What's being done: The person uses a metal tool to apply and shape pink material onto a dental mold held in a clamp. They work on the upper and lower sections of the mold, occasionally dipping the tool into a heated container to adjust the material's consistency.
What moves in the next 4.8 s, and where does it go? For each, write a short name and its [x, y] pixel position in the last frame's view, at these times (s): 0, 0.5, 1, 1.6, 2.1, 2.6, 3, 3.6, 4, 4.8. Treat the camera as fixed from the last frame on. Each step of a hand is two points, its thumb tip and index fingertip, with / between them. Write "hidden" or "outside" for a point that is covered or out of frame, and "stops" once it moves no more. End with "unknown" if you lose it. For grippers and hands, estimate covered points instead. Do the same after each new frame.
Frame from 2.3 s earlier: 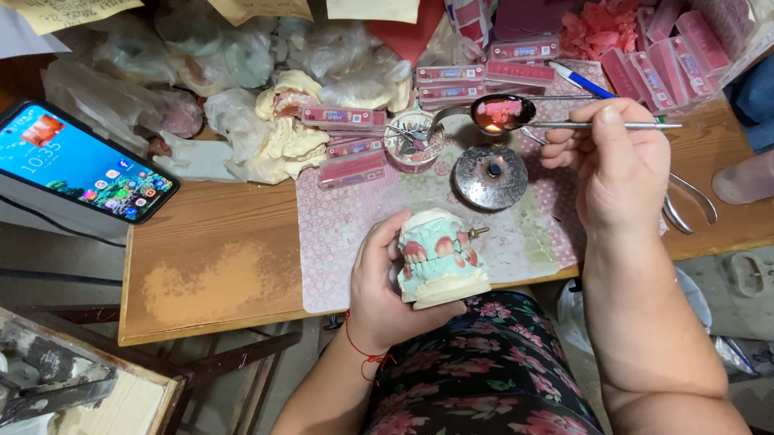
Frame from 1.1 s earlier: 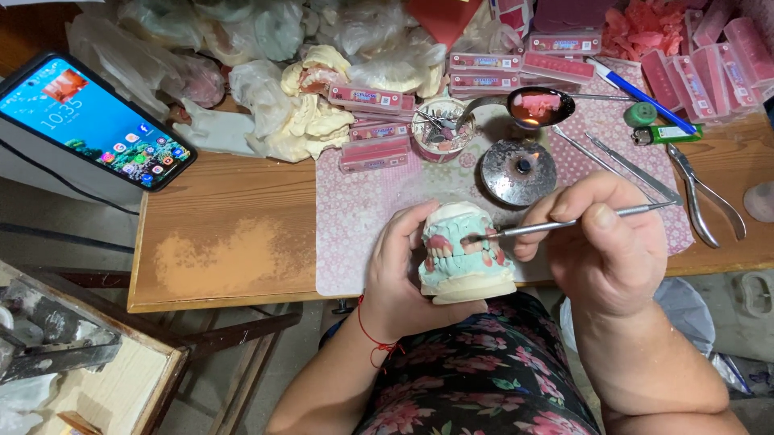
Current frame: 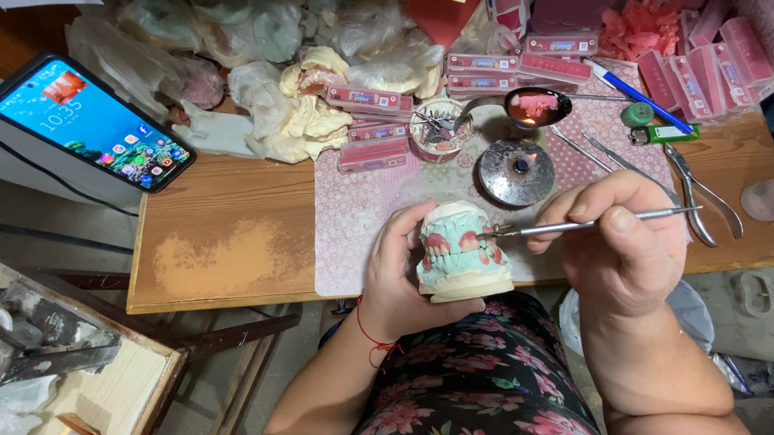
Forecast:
slim metal wax carving tool: [588, 224] [586, 223] [647, 188] [659, 132] [563, 265] [548, 269] [580, 283] [548, 283] [551, 288] [526, 253]
upper dental mold with T-shaped hinge arm: [455, 228] [456, 228] [456, 228] [458, 231] [451, 237] [450, 262] [461, 274] [374, 234] [377, 214] [387, 164]
lower dental mold with brass clamp frame: [464, 274] [465, 274] [465, 273] [466, 276] [467, 285] [479, 311] [511, 311] [494, 329] [496, 332] [438, 314]
left hand: [480, 304]/[428, 206] [481, 303]/[428, 206] [480, 303]/[430, 206] [481, 309]/[429, 207] [481, 320]/[419, 216] [472, 292]/[409, 251] [460, 311]/[430, 250] [403, 258]/[359, 207] [384, 262]/[348, 206] [355, 277]/[327, 200]
right hand: [607, 218]/[581, 216] [602, 218]/[576, 217] [662, 181]/[641, 174] [662, 118]/[650, 118] [516, 317]/[549, 285] [465, 350]/[533, 302] [493, 348]/[567, 307] [510, 377]/[544, 311] [522, 387]/[551, 316] [440, 369]/[499, 302]

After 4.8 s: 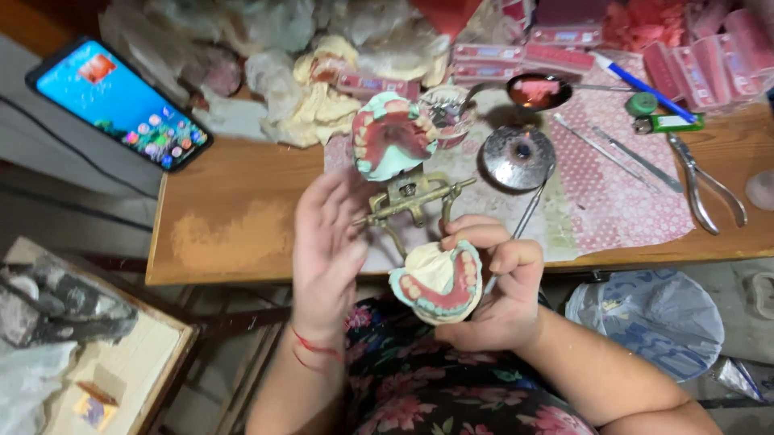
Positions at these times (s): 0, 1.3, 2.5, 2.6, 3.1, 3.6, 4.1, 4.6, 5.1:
slim metal wax carving tool: [524, 224] [488, 211] [758, 126] [764, 125] [649, 150] [618, 167] [606, 160] [629, 120] [612, 158]
upper dental mold with T-shaped hinge arm: [394, 139] [402, 266] [246, 183] [249, 184] stops
lower dental mold with brass clamp frame: [439, 280] [467, 302] [621, 222] [626, 226] [542, 255] [436, 187] [438, 166] [441, 172] [447, 171]
left hand: [361, 242]/[338, 174] [416, 290]/[431, 226] [272, 201]/[212, 182] [268, 206]/[207, 188] [527, 294]/[500, 222] [464, 229]/[413, 164] [460, 198]/[404, 148] [457, 206]/[410, 154] [461, 205]/[417, 147]
right hand: [439, 333]/[497, 269] [479, 227]/[480, 222] [763, 169]/[764, 181] [765, 175]/outside [651, 195]/[659, 199] [627, 165]/[611, 135] [612, 159]/[598, 155] [645, 107]/[630, 113] [649, 149]/[625, 154]

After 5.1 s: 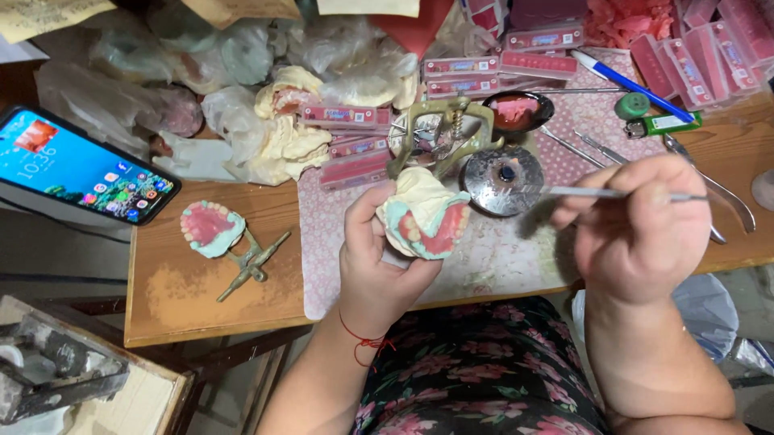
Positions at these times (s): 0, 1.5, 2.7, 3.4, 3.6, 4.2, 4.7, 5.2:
slim metal wax carving tool: [605, 193] [550, 280] [554, 283] [592, 185] [590, 184] [595, 186] stops
left hand: [443, 248]/[389, 189] [441, 256]/[389, 186] [442, 257]/[387, 186] [441, 257]/[383, 185] [436, 262]/[382, 187] [440, 256]/[385, 187] stops
right hand: [647, 186]/[619, 186] [572, 293]/[552, 283] [578, 300]/[555, 287] [613, 175]/[588, 176] [609, 174]/[584, 175] [619, 176]/[591, 177] stops

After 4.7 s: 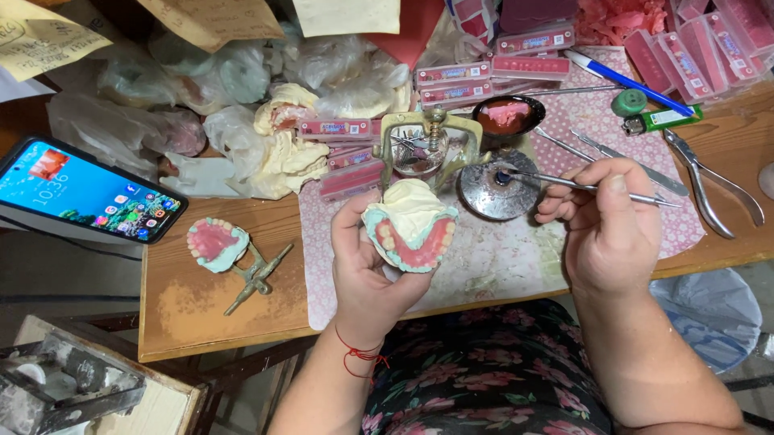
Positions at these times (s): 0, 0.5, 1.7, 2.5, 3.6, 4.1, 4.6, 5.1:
slim metal wax carving tool: [590, 188] [590, 188] [540, 276] [541, 288] [609, 129] [590, 189] [554, 237] [551, 249]
right hand: [610, 175]/[586, 179] [612, 175]/[587, 181] [548, 278]/[523, 273] [544, 294]/[520, 283] [620, 111]/[598, 118] [622, 175]/[595, 183] [564, 244]/[541, 229] [564, 259]/[538, 243]

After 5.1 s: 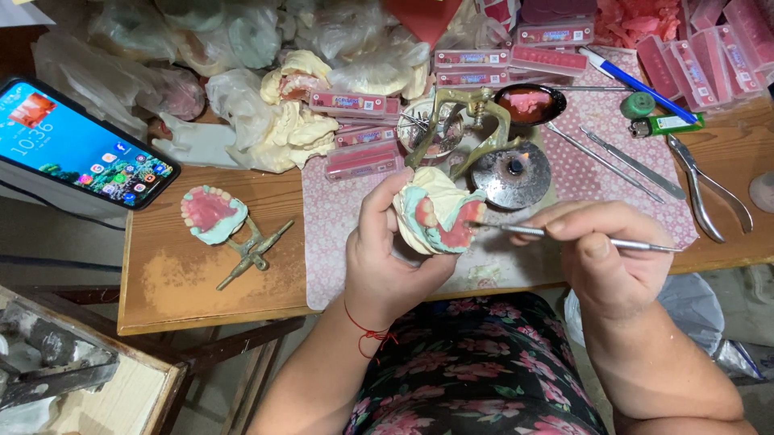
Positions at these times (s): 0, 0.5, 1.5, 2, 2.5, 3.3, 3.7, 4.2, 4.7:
slim metal wax carving tool: [573, 237] [564, 231] [591, 229] [626, 135] [601, 190] [567, 217] [572, 218] [581, 215] [585, 218]
right hand: [588, 246]/[558, 230] [576, 237]/[546, 225] [592, 235]/[563, 220] [643, 120]/[615, 121] [631, 188]/[599, 184] [581, 225]/[550, 212] [589, 225]/[556, 213] [594, 222]/[567, 209] [606, 225]/[577, 212]

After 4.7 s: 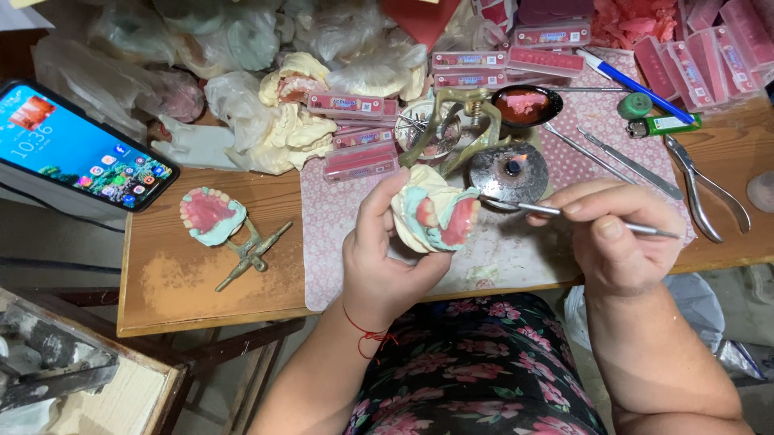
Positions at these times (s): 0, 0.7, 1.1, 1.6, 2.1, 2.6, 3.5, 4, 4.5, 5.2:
slim metal wax carving tool: [580, 217] [605, 171] [605, 169] [603, 173] [601, 174] [602, 176] [604, 245] [557, 248] [555, 248] [559, 261]
lower dental mold with brass clamp frame: [435, 209] [421, 206] [422, 203] [426, 204] [428, 212] [428, 227] [445, 218] [444, 218] [445, 218] [439, 215]
left hand: [443, 250]/[402, 175] [451, 246]/[389, 181] [454, 242]/[389, 180] [454, 243]/[394, 182] [450, 263]/[391, 191] [459, 259]/[401, 208] [443, 241]/[409, 203] [439, 249]/[414, 199] [443, 243]/[415, 197] [452, 249]/[402, 199]
right hand: [601, 224]/[572, 211] [614, 155]/[592, 160] [614, 152]/[589, 159] [613, 156]/[582, 163] [604, 160]/[586, 165] [602, 161]/[584, 166] [611, 252]/[577, 239] [555, 255]/[528, 242] [553, 254]/[527, 238] [562, 273]/[533, 254]

